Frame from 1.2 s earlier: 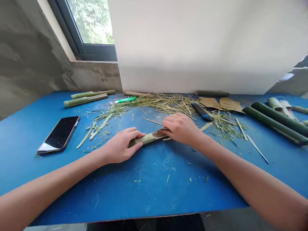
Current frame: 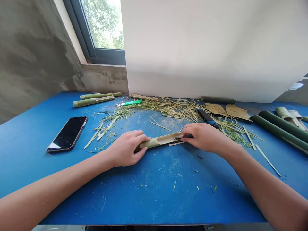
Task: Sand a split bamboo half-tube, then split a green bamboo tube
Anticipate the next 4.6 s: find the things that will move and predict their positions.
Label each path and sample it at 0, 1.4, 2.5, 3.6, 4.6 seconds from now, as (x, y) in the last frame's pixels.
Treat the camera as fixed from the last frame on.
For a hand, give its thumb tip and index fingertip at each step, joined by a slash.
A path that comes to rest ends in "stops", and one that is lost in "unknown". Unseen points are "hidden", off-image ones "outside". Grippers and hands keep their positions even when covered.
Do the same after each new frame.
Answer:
split bamboo half-tube: (161, 140) (156, 137) (155, 132) stops
curled black and tan sandpaper: (183, 136) (171, 132) (161, 124) stops
left hand: (146, 148)/(150, 143) (144, 144)/(147, 139) (150, 136)/(149, 135) (153, 139)/(156, 131) (152, 139)/(156, 132)
right hand: (180, 139)/(184, 142) (175, 134)/(174, 134) (157, 129)/(151, 124) (162, 125)/(156, 121) (162, 126)/(157, 121)

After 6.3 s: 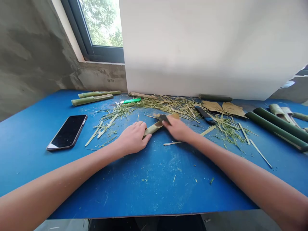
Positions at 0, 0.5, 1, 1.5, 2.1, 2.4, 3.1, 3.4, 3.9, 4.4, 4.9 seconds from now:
split bamboo half-tube: (156, 126) (156, 128) (155, 129) (156, 127) (153, 134) (156, 128) (152, 132) (152, 129) stops
curled black and tan sandpaper: (165, 118) (164, 119) (163, 119) (165, 114) (159, 125) (162, 117) (160, 123) stops
right hand: (162, 121)/(158, 118) (160, 121)/(155, 117) (160, 121)/(156, 120) (160, 121)/(157, 124) (157, 125)/(153, 126) (161, 122)/(157, 122) (159, 123)/(155, 124) (158, 124)/(153, 123) (159, 122)/(153, 120) stops

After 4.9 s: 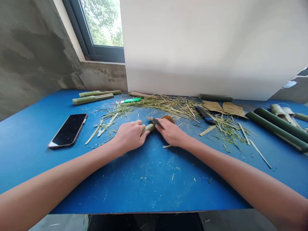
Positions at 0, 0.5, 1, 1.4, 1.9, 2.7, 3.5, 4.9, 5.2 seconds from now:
curled black and tan sandpaper: (159, 121) (159, 117) (166, 112) (157, 122) (167, 114) (168, 113) (161, 116) stops

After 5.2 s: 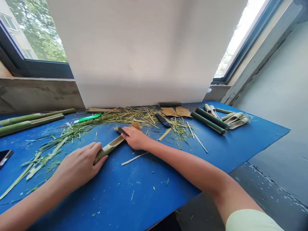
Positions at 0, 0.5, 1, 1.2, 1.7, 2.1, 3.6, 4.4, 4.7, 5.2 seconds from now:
split bamboo half-tube: (113, 144) (112, 142) (113, 141) (112, 142) (107, 150) (107, 151) (118, 144) stops
curled black and tan sandpaper: (124, 130) (124, 127) (126, 124) (123, 128) (117, 139) (126, 134) (119, 133) stops
squarish black and tan sandpaper sheet: (183, 112) (183, 112) (183, 112) (183, 112) (183, 112) (183, 112) (178, 102) (183, 95) (181, 98) (177, 104)
torn black and tan sandpaper sheet: (169, 112) (169, 112) (169, 112) (169, 112) (169, 112) (169, 112) (168, 111) (177, 107) (176, 109) (172, 113)
left hand: (107, 154)/(100, 156) (105, 154)/(99, 154) (104, 154)/(98, 154) (104, 154)/(98, 154) (105, 156)/(104, 138) (107, 155)/(109, 135) (108, 156)/(111, 147) (108, 155)/(111, 146) unknown
right hand: (120, 136)/(117, 131) (119, 134)/(116, 131) (120, 133)/(118, 131) (118, 135)/(114, 134) (112, 145)/(106, 143) (113, 147)/(105, 140) (176, 114)/(174, 112) (187, 96)/(184, 97) unknown

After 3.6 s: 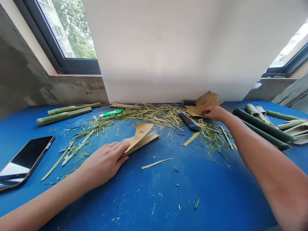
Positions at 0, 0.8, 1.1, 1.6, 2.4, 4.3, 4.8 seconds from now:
curled black and tan sandpaper: (139, 133) (139, 133) (139, 133) (139, 133) (141, 135) (205, 113) (204, 114)
squarish black and tan sandpaper sheet: (209, 100) (217, 92) (214, 96) (208, 103) (179, 147) (215, 127) (190, 138)
torn black and tan sandpaper sheet: (195, 111) (214, 107) (213, 110) (210, 117) stops
right hand: (204, 115)/(202, 113) (226, 93)/(219, 94) unknown

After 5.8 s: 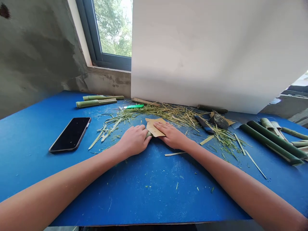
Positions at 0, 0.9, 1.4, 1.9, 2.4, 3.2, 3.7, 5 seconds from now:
split bamboo half-tube: (150, 133) (159, 130) (151, 134) (156, 133) (158, 136) (156, 134) stops
squarish black and tan sandpaper sheet: (156, 126) (171, 121) (161, 128) (163, 126) (166, 126) (163, 128) (166, 124) (165, 126)
left hand: (151, 137)/(146, 138) (154, 137)/(149, 139) (153, 137)/(148, 139) (155, 138)/(149, 140) (156, 139)/(151, 140) (157, 138)/(150, 142) (155, 137)/(151, 136) (154, 138)/(151, 137)
right hand: (157, 136)/(152, 127) (167, 128)/(160, 123) (158, 139)/(150, 128) (159, 135)/(152, 129) (161, 134)/(153, 129) (160, 137)/(152, 131) (162, 133)/(154, 128) (164, 133)/(156, 127)

